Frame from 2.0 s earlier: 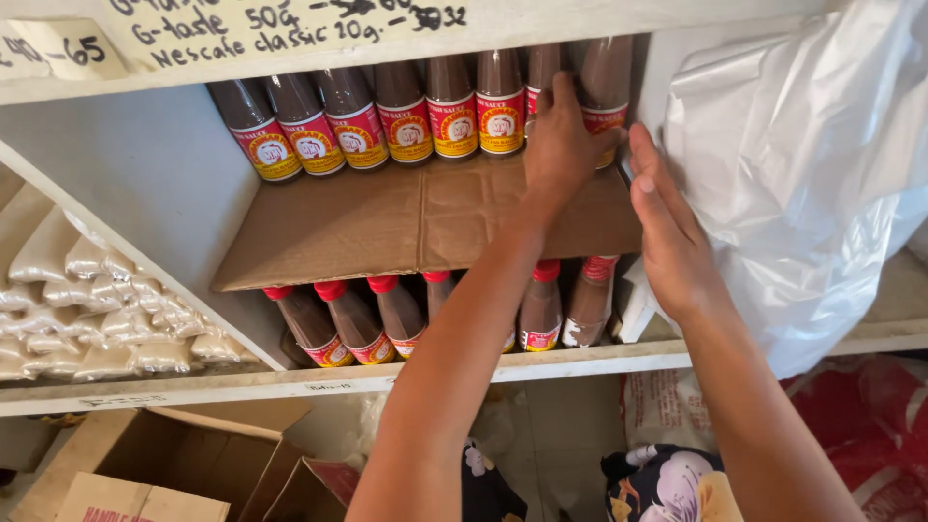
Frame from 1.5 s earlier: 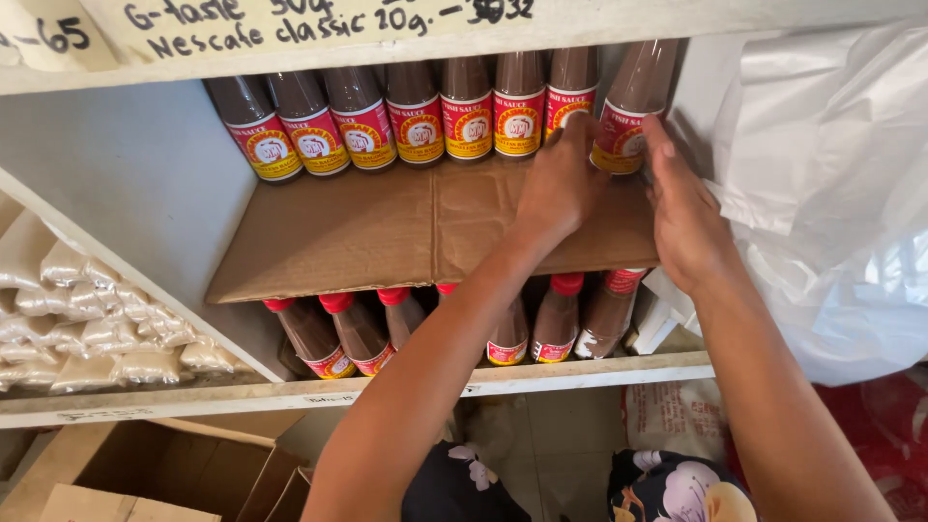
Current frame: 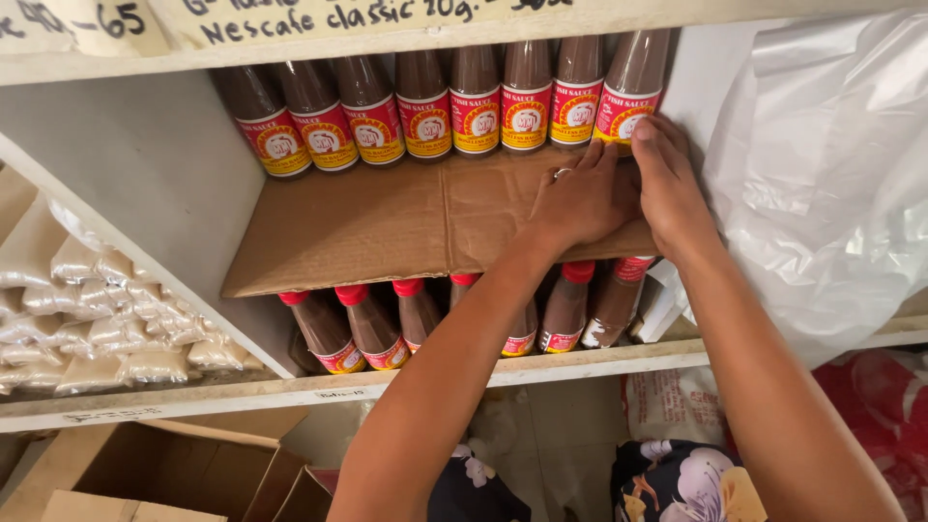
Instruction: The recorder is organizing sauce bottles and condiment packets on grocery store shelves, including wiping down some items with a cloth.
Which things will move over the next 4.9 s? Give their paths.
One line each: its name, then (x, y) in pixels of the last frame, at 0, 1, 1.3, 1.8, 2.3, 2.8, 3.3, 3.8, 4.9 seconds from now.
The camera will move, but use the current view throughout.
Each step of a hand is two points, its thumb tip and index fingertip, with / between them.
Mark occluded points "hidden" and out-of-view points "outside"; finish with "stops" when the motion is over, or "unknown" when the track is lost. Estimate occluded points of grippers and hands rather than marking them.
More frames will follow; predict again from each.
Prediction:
red-capped fish sauce bottle: (632, 93) (615, 89) (492, 104) (301, 117) (288, 104) (270, 97) (276, 93) (278, 137) (278, 137)
left hand: (641, 200)/(620, 149) (631, 95)/(578, 31) (505, 121)/(464, 63) (312, 127)/(244, 74) (322, 193)/(269, 135) (332, 209)/(294, 147) (337, 200)/(300, 148) (268, 332)/(250, 309) (319, 510)/outside
right hand: (647, 128)/(642, 114) (643, 126)/(637, 102) (563, 164)/(561, 126) (371, 201)/(364, 140) (351, 202)/(345, 142) (351, 199)/(334, 150) (346, 192)/(332, 161) (338, 331)/(318, 311) (372, 490)/(362, 475)

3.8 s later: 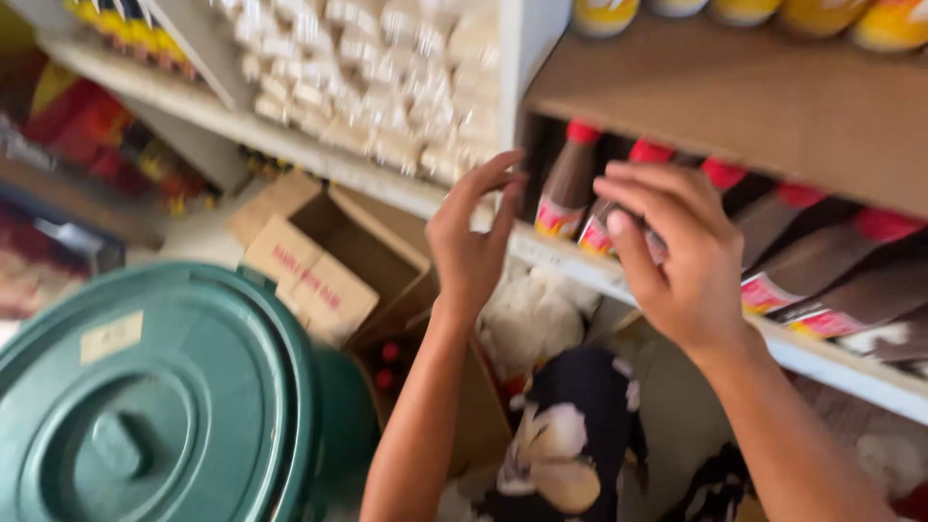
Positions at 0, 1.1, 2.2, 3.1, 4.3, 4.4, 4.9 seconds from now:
red-capped fish sauce bottle: (386, 380) (401, 373) (449, 351) (505, 341) (513, 334) (524, 336) (522, 338)
left hand: (514, 185)/(511, 154) (406, 358)/(407, 385) (433, 356)/(423, 338) (481, 343)/(476, 316) (477, 338)/(486, 323) (492, 338)/(491, 323) (512, 346)/(498, 322)
right hand: (606, 214)/(597, 184) (483, 369)/(478, 353) (467, 393)/(471, 337) (507, 339)/(478, 337) (527, 353)/(500, 335) (523, 356)/(503, 332) (526, 347)/(507, 332)

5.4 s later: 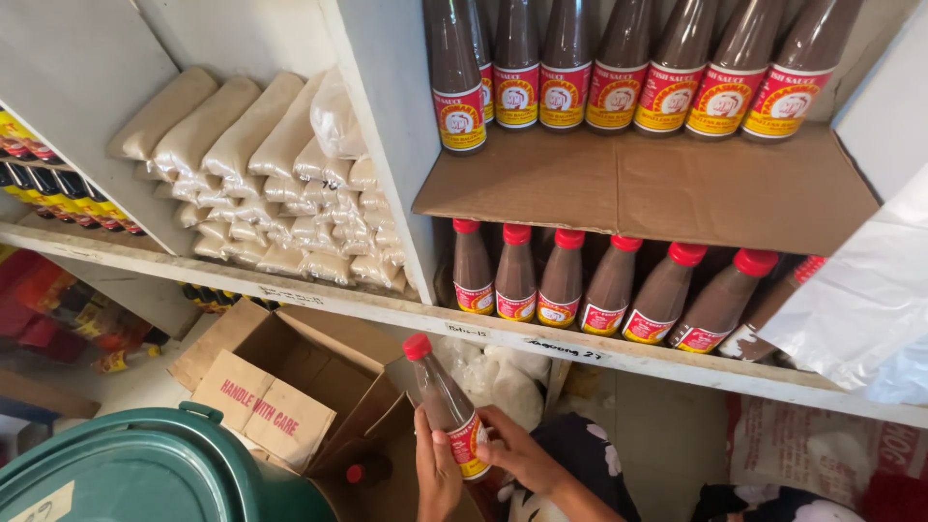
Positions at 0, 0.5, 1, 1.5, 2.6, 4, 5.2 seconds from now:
red-capped fish sauce bottle: (448, 410) (497, 355) (596, 150) (531, 95) (521, 88) hidden hidden
red-capped fish sauce bottle: (368, 471) (368, 471) (368, 471) hidden hidden hidden (384, 482)
left hand: (438, 426)/(436, 399) (479, 372)/(479, 334) (487, 277)/(486, 237) (479, 202)/(487, 179) (514, 188)/(495, 127) (370, 335)/(359, 314) (391, 468)/(376, 470)
right hand: (481, 447)/(464, 419) (503, 423)/(504, 356) (571, 216)/(577, 169) (517, 142)/(559, 91) (523, 149)/(542, 108) (519, 317)/(521, 317) (469, 462)/(463, 442)

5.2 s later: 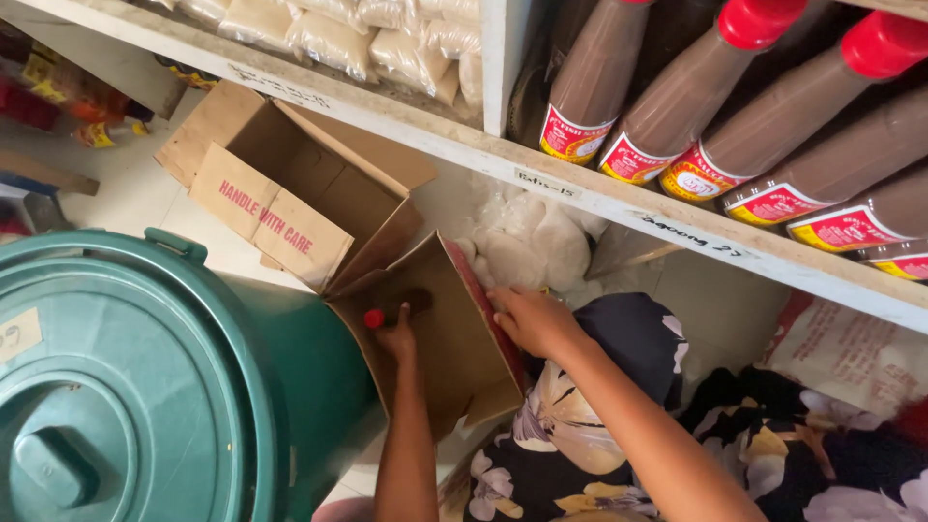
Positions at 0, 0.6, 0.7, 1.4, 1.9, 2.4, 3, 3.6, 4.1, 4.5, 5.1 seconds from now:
red-capped fish sauce bottle: (397, 309) (426, 328) (429, 317) (456, 284) (457, 283) (480, 282) (456, 299) (553, 299) (847, 230) outside outside
left hand: (406, 302)/(391, 301) (419, 320)/(416, 312) (417, 317)/(410, 300) (487, 294)/(455, 273) (455, 299)/(443, 276) (475, 305)/(485, 275) (453, 338)/(434, 290) (501, 304)/(537, 272) (736, 425)/(691, 265) (854, 276)/outside outside
right hand: (498, 319)/(492, 297) (468, 365)/(461, 289) (464, 363)/(467, 295) (517, 296)/(490, 283) (524, 295)/(499, 292) (531, 284)/(499, 288) (551, 330)/(523, 285) (635, 378)/(586, 280) (798, 378)/(800, 239) outside outside

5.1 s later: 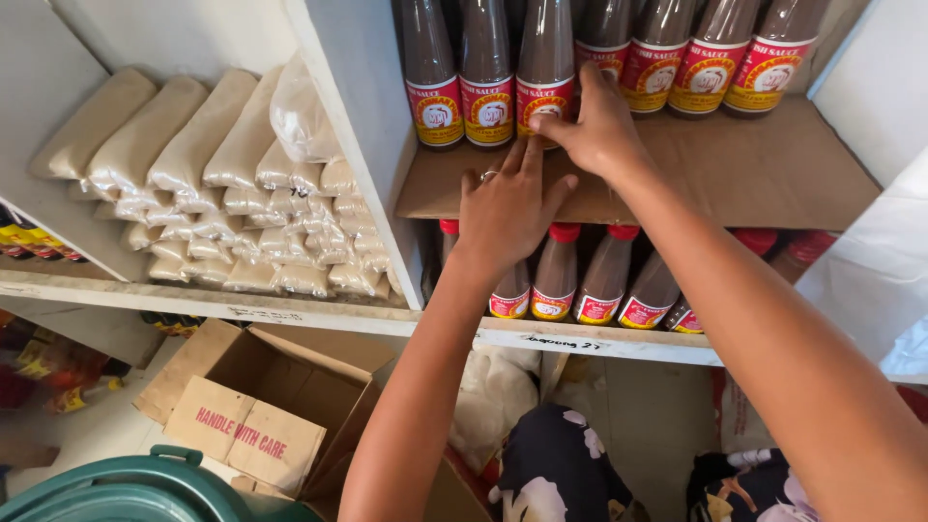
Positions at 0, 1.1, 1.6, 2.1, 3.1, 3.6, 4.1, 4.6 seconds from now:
open red cardboard box: (442, 490) (442, 490) (415, 488) (416, 440) (421, 419) (330, 379) (346, 405) (346, 405)
orange sauce packet with yellow border: hidden (506, 449) (506, 449) (506, 449) (506, 449) (506, 449) (521, 467) (535, 483)
left hand: (572, 182)/(530, 126) (351, 395)/(332, 380) (516, 499)/(477, 465) (492, 494)/(472, 454) (457, 402)/(421, 356) (401, 409)/(386, 361) (537, 447)/(535, 428) (525, 483)/(520, 468)
right hand: (535, 122)/(573, 74) (567, 380)/(576, 306) (703, 444)/(692, 420) (742, 422)/(739, 406) (746, 486)/(737, 459) (720, 499)/(712, 469) (724, 495)/(718, 465) (742, 501)/(737, 474)

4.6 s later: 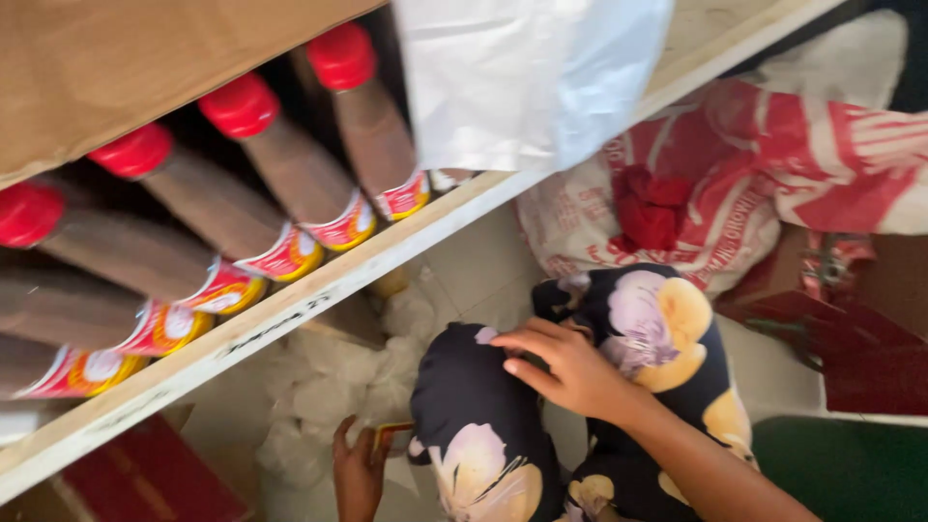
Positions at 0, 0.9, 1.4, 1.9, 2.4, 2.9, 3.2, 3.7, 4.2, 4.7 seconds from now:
orange sauce packet with yellow border: (392, 438) (566, 342) (564, 279) (585, 293) (530, 296) (537, 288) (743, 134) outside (658, 17) (664, 4)
left hand: (386, 442)/(375, 434) (497, 343)/(472, 327) (473, 282)/(491, 263) (529, 314)/(512, 267) (535, 315)/(507, 287) (533, 310)/(507, 277) (512, 311)/(507, 278) (569, 319)/(550, 295) (574, 325)/(558, 297) (578, 312)/(567, 286)
right hand: (508, 367)/(497, 345) (601, 334)/(575, 336) (586, 364)/(576, 293) (597, 345)/(594, 294) (530, 348)/(528, 290) (541, 341)/(537, 306) (686, 205)/(692, 175) (702, 56)/(716, 30) (642, 63)/(659, 31) (670, 53)/outside

